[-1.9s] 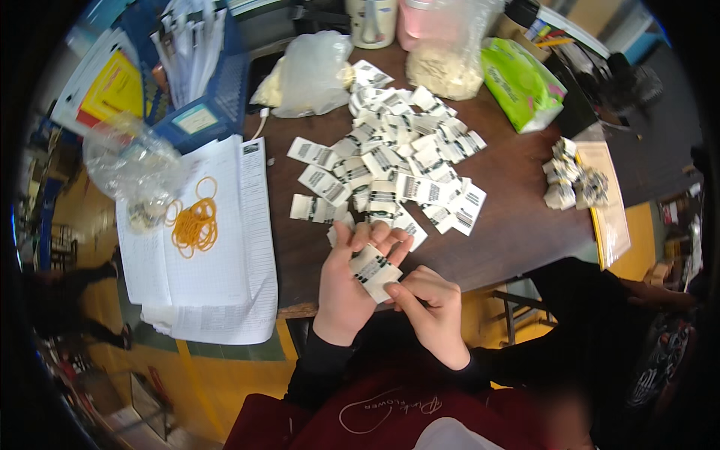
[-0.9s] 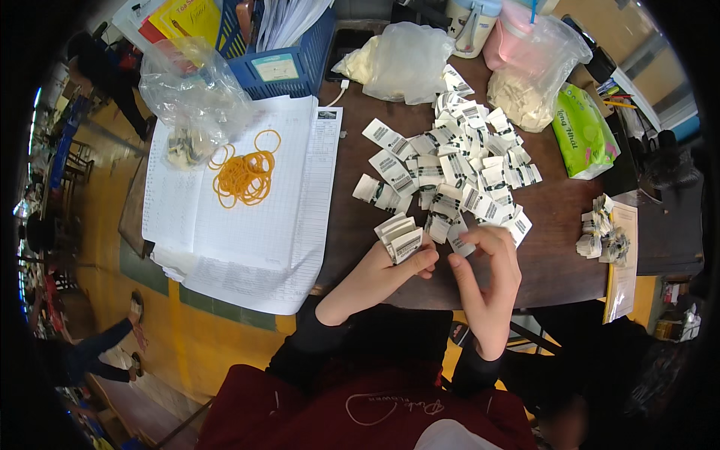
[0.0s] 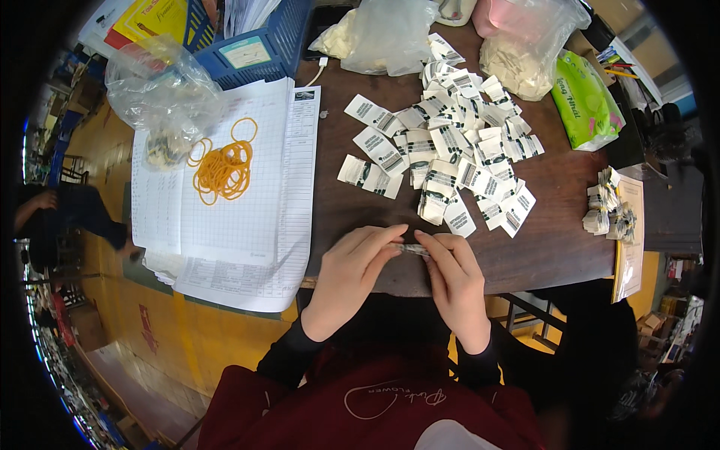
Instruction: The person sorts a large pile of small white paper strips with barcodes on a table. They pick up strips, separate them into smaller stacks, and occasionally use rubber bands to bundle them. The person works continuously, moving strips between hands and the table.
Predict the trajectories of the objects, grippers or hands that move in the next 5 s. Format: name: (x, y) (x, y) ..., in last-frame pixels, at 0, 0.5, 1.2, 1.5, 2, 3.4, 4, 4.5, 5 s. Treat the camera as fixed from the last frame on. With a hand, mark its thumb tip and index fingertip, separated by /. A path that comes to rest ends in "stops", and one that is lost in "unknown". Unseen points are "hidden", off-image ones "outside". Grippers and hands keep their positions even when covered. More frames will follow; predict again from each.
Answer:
stack of white barcode strips: (412, 249) (400, 246) (392, 255) (385, 252) (391, 248) (380, 244) (364, 234) (369, 237) (364, 232)
left hand: (391, 254)/(400, 225) (389, 253)/(390, 212) (381, 258)/(384, 232) (379, 258)/(381, 241) (387, 260)/(385, 235) (365, 249)/(363, 240) (340, 223)/(336, 219) (345, 230)/(354, 211) (345, 228)/(353, 210)
right hand: (431, 262)/(422, 231) (429, 266)/(419, 223) (421, 267)/(405, 234) (414, 271)/(398, 237) (418, 270)/(403, 231) (399, 261)/(401, 238) (389, 260)/(394, 248) (390, 256)/(392, 247) (388, 248)/(387, 243)

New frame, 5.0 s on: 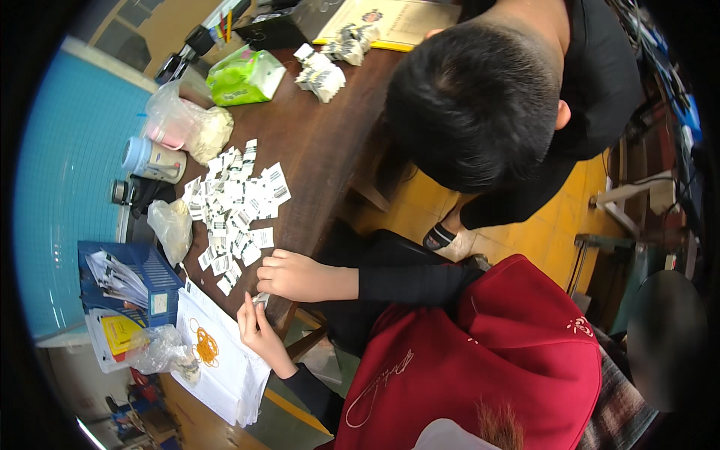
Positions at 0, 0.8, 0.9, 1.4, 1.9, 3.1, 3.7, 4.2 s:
stack of white barcode strips: (260, 299) (275, 319) (252, 327) (252, 315) (246, 300) stops
small bunch of white barcode strips: hidden hidden hidden hidden hidden hidden (215, 222) (210, 182)
left hand: (257, 307)/(249, 297) (274, 310)/(283, 309) (245, 314)/(255, 315) (232, 308)/(245, 313) (230, 294)/(240, 287) (234, 294)/(246, 290) (235, 297)/(247, 297) (240, 290)/(244, 287)
right hand: (273, 291)/(270, 290) (333, 245)/(325, 241) (383, 204)/(383, 190) (368, 206)/(367, 193) (258, 246)/(250, 240) (199, 205)/(196, 196) (213, 215)/(216, 208) (209, 189)/(208, 185)

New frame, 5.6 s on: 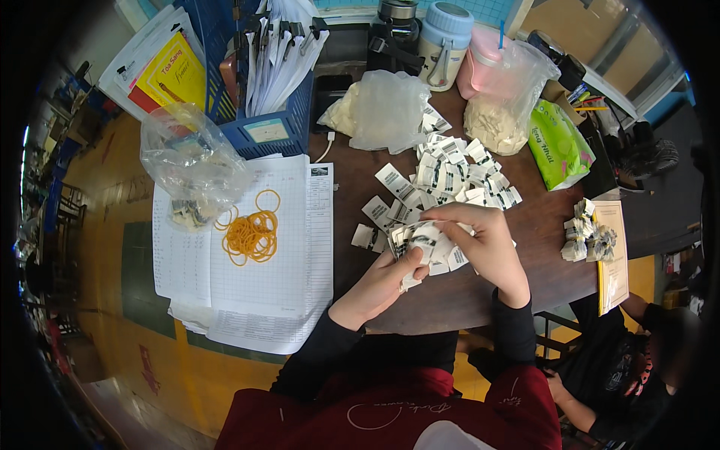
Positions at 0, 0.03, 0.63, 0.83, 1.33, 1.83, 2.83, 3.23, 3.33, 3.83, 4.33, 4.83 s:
stack of white barcode strips: (402, 250) (401, 250) (395, 242) (391, 240) (381, 237) (401, 250) (384, 256) (369, 252) (367, 253) (370, 257) (380, 259) (375, 248)
small bunch of white barcode strips: (428, 237) (428, 236) (419, 235) (448, 220) (405, 246) (406, 255) hidden hidden hidden hidden hidden hidden
fanned bunch of white barcode strips: hidden hidden hidden hidden hidden hidden hidden (445, 151) (445, 151) (439, 161) (440, 241) (402, 260)
left hand: (413, 245)/(431, 243) (413, 245)/(430, 243) (403, 239)/(415, 224) (402, 235)/(416, 223) (381, 226)/(402, 224) (393, 234)/(421, 232) (381, 240)/(399, 247) (369, 226)/(381, 232) (366, 226)/(379, 232) (370, 228)/(383, 239) (365, 232)/(398, 232) (374, 240)/(396, 229)
right hand: (444, 224)/(429, 214) (449, 219)/(435, 209) (419, 236)/(417, 218) (450, 223)/(453, 203) (420, 241)/(420, 227) (417, 242)/(414, 216) (432, 203)/(429, 182) (413, 200)/(407, 193) (418, 200)/(411, 194) (468, 165)/(465, 157) (456, 219)/(448, 209) (407, 245)/(404, 228)

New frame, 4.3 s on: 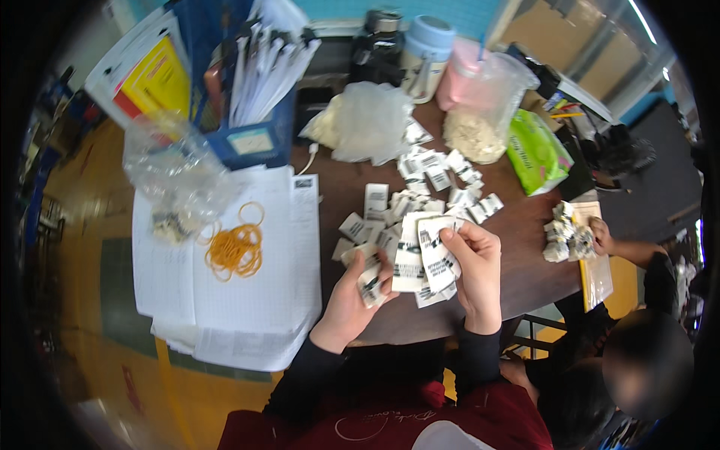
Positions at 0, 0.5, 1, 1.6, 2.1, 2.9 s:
stack of white barcode strips: (366, 273) (360, 263) (361, 267) (363, 268) (369, 266) (341, 260)
fanned bunch of white barcode strips: (425, 253) (388, 274) (428, 262) (404, 279) (385, 273) hidden
left hand: (350, 247)/(382, 247) (359, 255)/(380, 243) (351, 251)/(376, 242) (345, 252)/(381, 245) (370, 257)/(384, 246) (340, 253)/(336, 229)
right hand: (441, 230)/(432, 221) (393, 258)/(389, 242) (429, 249)/(427, 235) (409, 263)/(403, 249) (393, 261)/(391, 249) (358, 253)/(362, 231)

